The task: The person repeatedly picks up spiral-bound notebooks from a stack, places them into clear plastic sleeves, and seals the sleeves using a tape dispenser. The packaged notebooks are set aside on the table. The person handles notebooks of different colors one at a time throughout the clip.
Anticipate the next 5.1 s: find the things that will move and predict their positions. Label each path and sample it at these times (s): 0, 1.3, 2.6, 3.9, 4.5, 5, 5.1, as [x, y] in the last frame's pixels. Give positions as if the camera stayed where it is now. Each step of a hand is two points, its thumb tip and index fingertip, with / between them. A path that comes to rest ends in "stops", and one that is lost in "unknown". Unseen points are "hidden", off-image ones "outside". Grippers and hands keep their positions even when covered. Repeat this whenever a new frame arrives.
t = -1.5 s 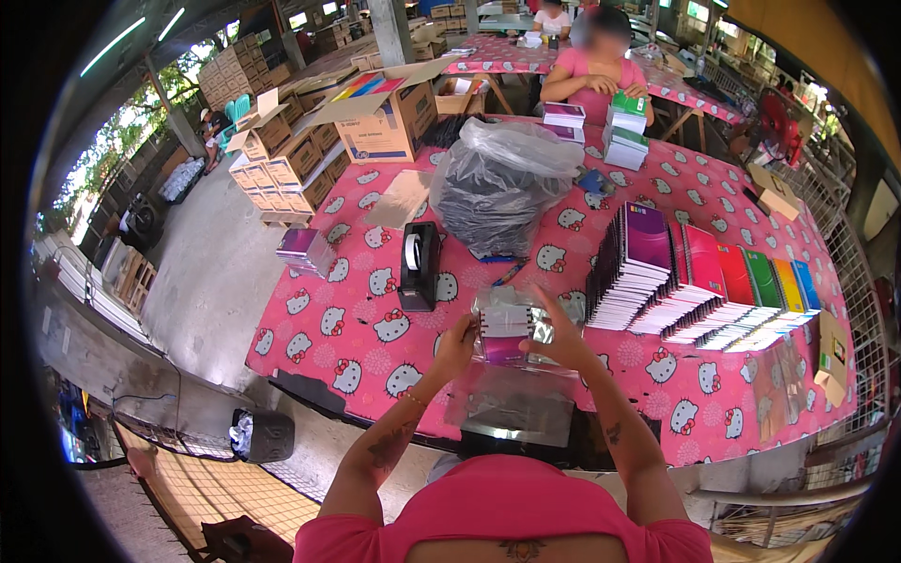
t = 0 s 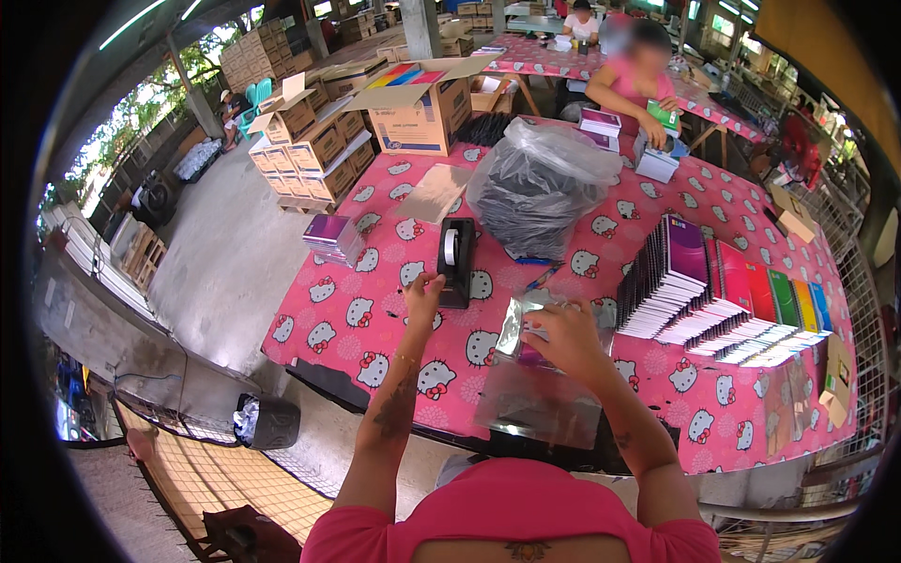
left hand: [442, 280]/[440, 280] [536, 313]/[546, 308] [538, 316]/[531, 290] [529, 343]/[541, 322] [545, 319]/[540, 306] [446, 279]/[445, 280] [449, 287]/[449, 287]
right hand: [526, 339]/[528, 323] [587, 319]/[594, 301] [572, 311]/[570, 299] [550, 346]/[548, 332] [553, 328]/[561, 306] stops

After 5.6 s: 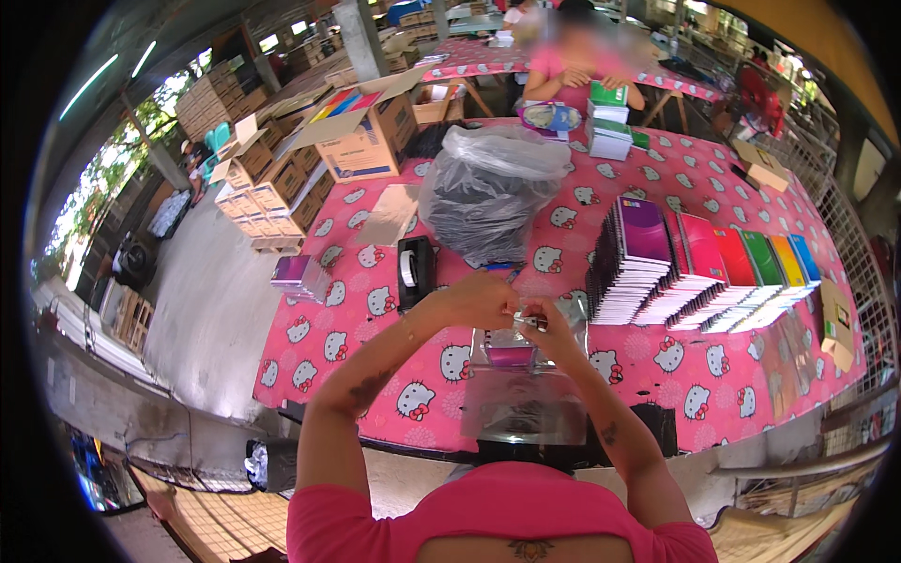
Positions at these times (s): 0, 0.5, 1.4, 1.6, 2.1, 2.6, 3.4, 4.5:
plastic-wrapped notebook bundle with purple cover: [510, 343] [510, 342] [532, 356] [528, 354] [537, 358] [531, 358] stops
left hand: [510, 321]/[507, 310] [513, 309]/[509, 301] [498, 337]/[495, 320] [394, 302]/[389, 299] [403, 314]/[396, 316] [386, 317]/[381, 320] [527, 339]/[533, 334] [518, 368]/[527, 349]
right hand: [520, 328]/[524, 305] [523, 327]/[530, 300] [547, 349]/[546, 326] [530, 350]/[534, 325] [519, 368]/[527, 352] [503, 367]/[506, 347] [539, 390]/[534, 358] [544, 365]/[532, 336]

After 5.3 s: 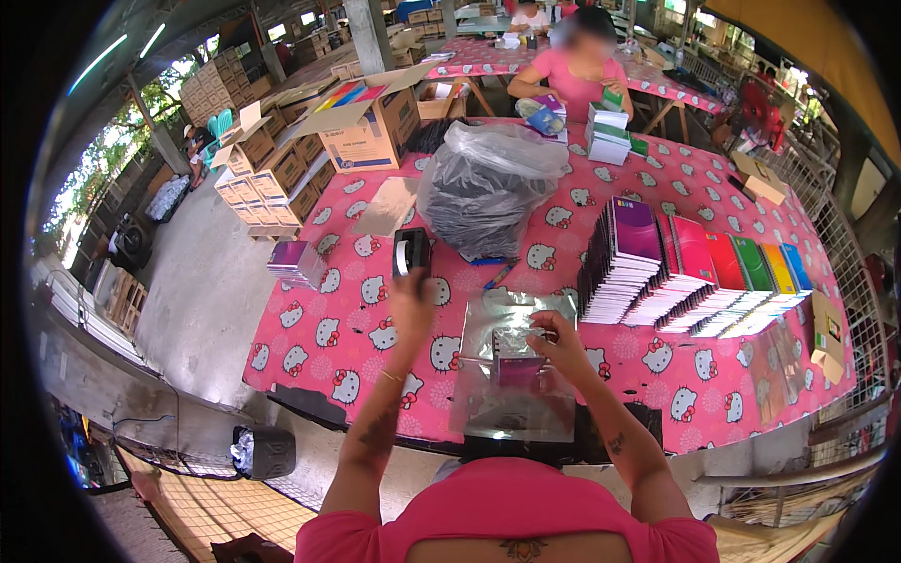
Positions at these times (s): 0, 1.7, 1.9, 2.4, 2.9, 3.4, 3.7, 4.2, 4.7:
plastic-wrapped notebook bundle with purple cover: [521, 358] [504, 352] [342, 276] [277, 250] [291, 250] stops
blue spiral notebook: [795, 267] [795, 267] [795, 267] [795, 267] [795, 267] [800, 269] [809, 293] [704, 396] hidden
yellow spiral notebook: [777, 267] [777, 267] [777, 267] [777, 267] [777, 267] [777, 267] [775, 262] [702, 390] [724, 390]
left hand: [434, 282]/[417, 273] [482, 374]/[464, 342] [330, 288]/[318, 282] [261, 241]/[260, 260] unknown
right hand: [530, 341]/[532, 321] [522, 368]/[527, 319] [547, 355]/[556, 325] [549, 391]/[558, 369] [658, 368]/[669, 348] [792, 308]/[801, 279] [797, 317]/[803, 306] [698, 407]/[703, 395] [725, 300]/[736, 265]

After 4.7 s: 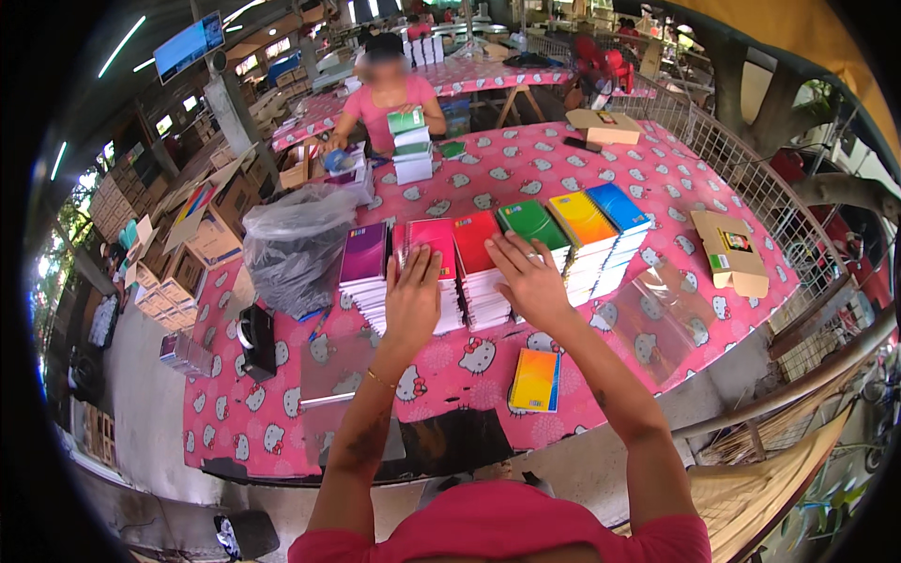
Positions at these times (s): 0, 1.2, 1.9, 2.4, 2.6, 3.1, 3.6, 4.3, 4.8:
green spiral notebook: [532, 227] [548, 369] [550, 380] hidden hidden hidden hidden hidden hidden
pink spiral notebook: [429, 249] [515, 362] [540, 392] [540, 392] [540, 392] [540, 392] hidden hidden hidden
yellow spiral notebook: [581, 218] [581, 218] [616, 263] [537, 405] [537, 405] [523, 378] [548, 382] hidden hidden
green spiral notebook: hidden [529, 235] [531, 233] [538, 374] [533, 373] [486, 329] [527, 382] hidden hidden
blue spiral notebook: [617, 207] [617, 207] [617, 207] [617, 207] [617, 207] [617, 207] [617, 207] [542, 376] [538, 372]
purple spiral notebook: [363, 253] [363, 253] [363, 253] [363, 253] [363, 253] [363, 253] [363, 253] [509, 372] [516, 382]
left hand: [442, 289]/[434, 255] [510, 408]/[513, 384] [530, 253]/[540, 240] [518, 407]/[529, 389] [519, 382]/[513, 358] [461, 348]/[453, 312] [498, 355]/[496, 323] [534, 339]/[498, 342] [514, 384]/[509, 377]
right hand: [501, 283]/[490, 245] [538, 408]/[537, 395] [623, 293]/[626, 281] [577, 348]/[570, 330] [560, 354]/[547, 338] [527, 379]/[514, 360] [596, 296]/[607, 261] [566, 373]/[562, 363] [525, 373]/[530, 368]

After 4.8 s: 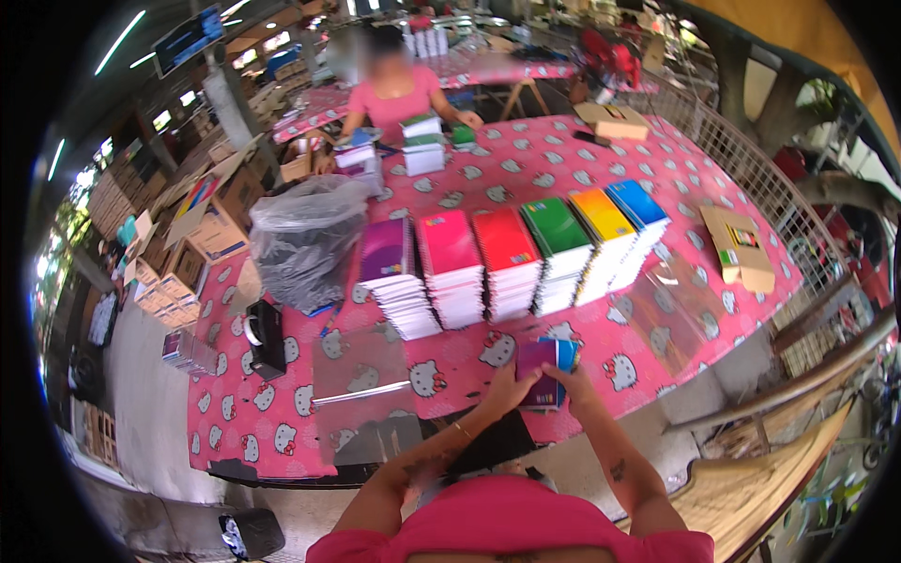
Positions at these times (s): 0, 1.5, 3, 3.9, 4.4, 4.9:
blue spiral notebook: [560, 363] [349, 412] [365, 381] stops
left hand: [535, 375]/[529, 368] [371, 437]/[334, 384] [356, 447]/[349, 441] [335, 390]/[337, 394] [338, 340]/[339, 338] [358, 339]/[356, 335]
right hand: [547, 364]/[550, 359] [356, 436]/[361, 397] [415, 437]/[407, 433] [368, 427]/[360, 403] [356, 432]/[345, 403] [363, 430]/[346, 403]

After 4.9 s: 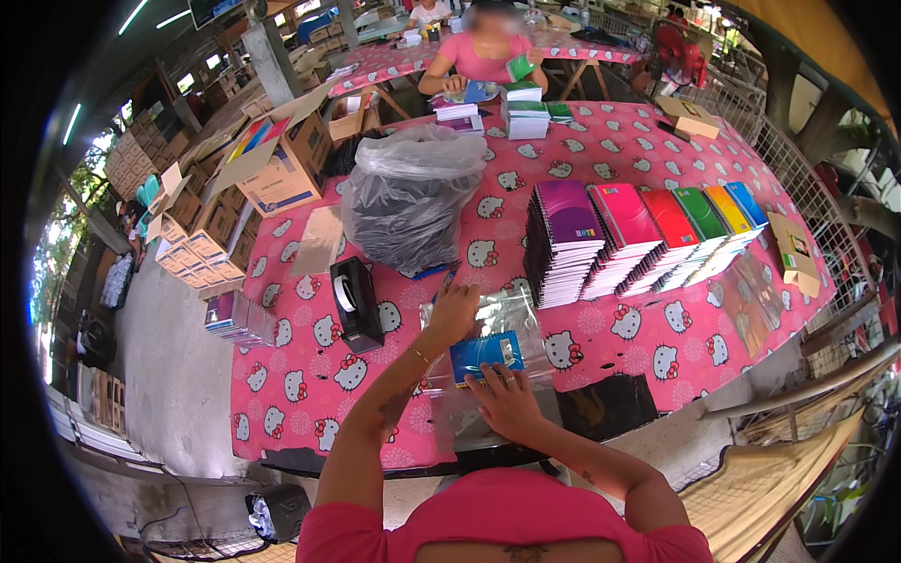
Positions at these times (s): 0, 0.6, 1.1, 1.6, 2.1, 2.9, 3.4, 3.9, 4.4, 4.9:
left hand: [474, 306]/[473, 301] [488, 368]/[490, 361] [499, 378]/[491, 354] [350, 321]/[351, 327] [442, 351]/[439, 351] [466, 371]/[466, 358] [351, 325]/[347, 325] [372, 346]/[374, 342] [444, 358]/[448, 346] [487, 341]/[473, 301]
right hand: [485, 408]/[472, 378] [485, 403]/[478, 380] [508, 379]/[499, 354] [510, 382]/[501, 359] [508, 383]/[500, 362] [499, 296]/[491, 314] [489, 375]/[481, 354] [464, 375]/[459, 350] [497, 362]/[507, 315] [491, 386]/[478, 364]

